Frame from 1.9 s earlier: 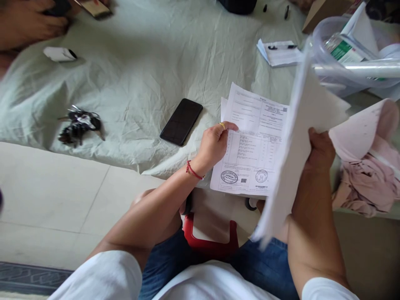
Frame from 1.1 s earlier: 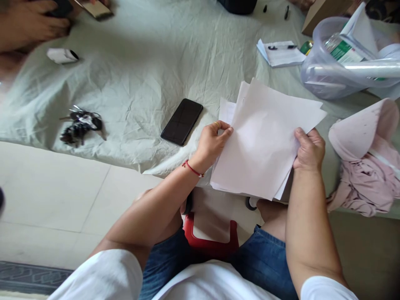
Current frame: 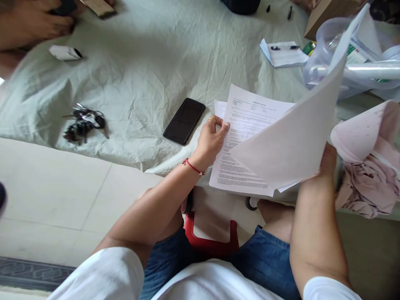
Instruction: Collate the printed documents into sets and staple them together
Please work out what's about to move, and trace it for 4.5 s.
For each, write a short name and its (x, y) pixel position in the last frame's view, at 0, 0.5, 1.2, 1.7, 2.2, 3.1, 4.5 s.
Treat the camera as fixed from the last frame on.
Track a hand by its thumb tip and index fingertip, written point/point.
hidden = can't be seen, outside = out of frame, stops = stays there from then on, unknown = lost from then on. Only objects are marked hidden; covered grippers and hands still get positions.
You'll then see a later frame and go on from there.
stack of printed white paper sheets: (259, 143) (251, 142) (251, 141) (251, 141) (252, 141) (265, 146) (262, 149)
left hand: (228, 123)/(222, 128) (227, 123)/(221, 127) (226, 123)/(221, 127) (226, 123)/(221, 127) (228, 124)/(224, 115) (224, 129)/(233, 129) (225, 125)/(225, 131)
right hand: (319, 128)/(308, 128) (322, 145)/(314, 130) (337, 144)/(340, 120) (334, 145)/(328, 132) (318, 131)/(317, 122) (302, 131)/(304, 133) (334, 137)/(335, 127)

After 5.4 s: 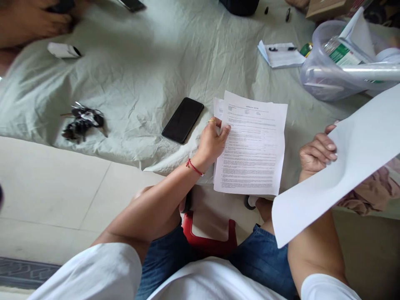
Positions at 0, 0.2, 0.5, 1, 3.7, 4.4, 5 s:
stack of printed white paper sheets: (251, 145) (251, 147) (251, 144) (264, 149) (281, 105) (258, 149) (253, 167)
left hand: (227, 126)/(220, 130) (226, 126)/(220, 128) (230, 126)/(223, 113) (227, 127)/(233, 126) (246, 145)/(241, 139) (237, 128)/(234, 142) (234, 130)/(224, 144)
right hand: (334, 140)/(331, 126) (329, 147)/(326, 137) (315, 139)/(310, 122) (301, 127)/(309, 141) (284, 145)/(281, 151) (290, 150)/(288, 164) unknown

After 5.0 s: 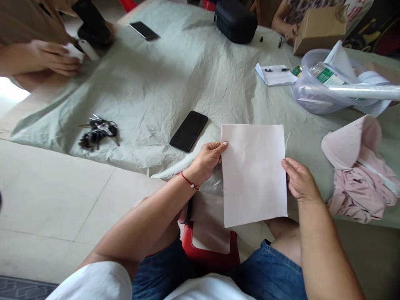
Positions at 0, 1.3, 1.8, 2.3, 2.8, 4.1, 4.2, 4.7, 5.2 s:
stack of printed white paper sheets: (254, 173) (256, 181) (257, 181) (257, 180) (258, 175) (257, 176) (256, 175) (258, 177) (254, 177)
left hand: (236, 140)/(227, 152) (225, 143)/(230, 145) (225, 141)/(230, 146) (225, 144)/(234, 143) (228, 146)/(225, 151) (232, 140)/(233, 149) (234, 138)/(233, 147) (244, 139)/(242, 149) (244, 141)/(241, 153)

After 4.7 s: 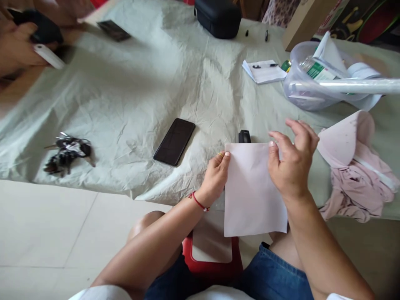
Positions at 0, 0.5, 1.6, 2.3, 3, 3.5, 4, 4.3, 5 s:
stack of printed white paper sheets: (254, 189) (250, 190) (254, 191) (253, 192) (256, 191) (257, 189) (275, 185) (273, 189) (270, 190)
left hand: (236, 149)/(235, 158) (237, 151)/(234, 163) (237, 151)/(232, 163) (238, 150)/(232, 160) (237, 149)/(230, 159) (239, 147)/(229, 156) (246, 170)/(240, 179) (241, 171)/(241, 177) (237, 166)/(236, 162)
right hand: (272, 144)/(266, 136) (245, 150)/(234, 143) (273, 153)/(264, 148) (279, 153)/(270, 150) (283, 149)/(287, 150) (278, 151)/(281, 157) (294, 168)/(294, 171) (288, 169)/(289, 172) (285, 166)/(291, 168)

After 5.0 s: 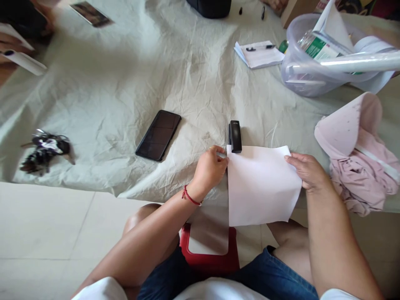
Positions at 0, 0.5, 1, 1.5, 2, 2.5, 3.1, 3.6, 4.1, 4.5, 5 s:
stack of printed white paper sheets: (261, 184) (261, 184) (260, 184) (259, 187) (259, 183) (261, 187) (259, 176) (252, 170) (240, 162) (232, 154) (236, 147)
black stapler: (235, 136) (236, 136) (235, 137) (235, 137) (235, 137) (236, 136) (239, 128) hidden hidden hidden hidden
left hand: (226, 160)/(225, 155) (231, 147)/(242, 136) (230, 152)/(242, 141) (234, 150)/(241, 143) (232, 152)/(243, 143) (235, 150)/(242, 142) (217, 133)/(223, 147) (237, 176)/(233, 180) (219, 161)/(219, 164) (211, 154)/(215, 162) (209, 144)/(202, 152)
right hand: (278, 158)/(285, 160) (278, 158)/(285, 162) (278, 159)/(284, 163) (279, 159)/(283, 164) (278, 158)/(281, 162) (276, 162)/(281, 165) (287, 145)/(283, 149) (282, 131)/(287, 141) (270, 122)/(273, 132) (251, 140)/(255, 132) (257, 138)/(261, 130)

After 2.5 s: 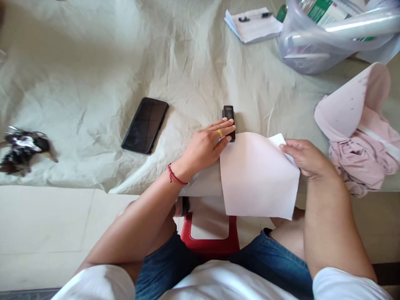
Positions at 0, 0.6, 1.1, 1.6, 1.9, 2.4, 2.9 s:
stack of printed white paper sheets: (258, 175) (254, 165) (247, 158) (234, 150) (225, 143) (229, 135) (234, 137)
black stapler: (229, 122) (230, 112) hidden hidden hidden hidden hidden
left hand: (229, 138)/(237, 129) (205, 119)/(215, 135) (230, 165)/(227, 170) (211, 150)/(213, 154) (202, 144)/(208, 152) (199, 133)/(193, 142) (195, 129)/(193, 141)
right hand: (273, 149)/(278, 152) (284, 129)/(280, 135) (279, 115)/(284, 126) (265, 104)/(269, 116) (245, 126)/(250, 117) (252, 124)/(257, 114) (254, 123)/(261, 116)

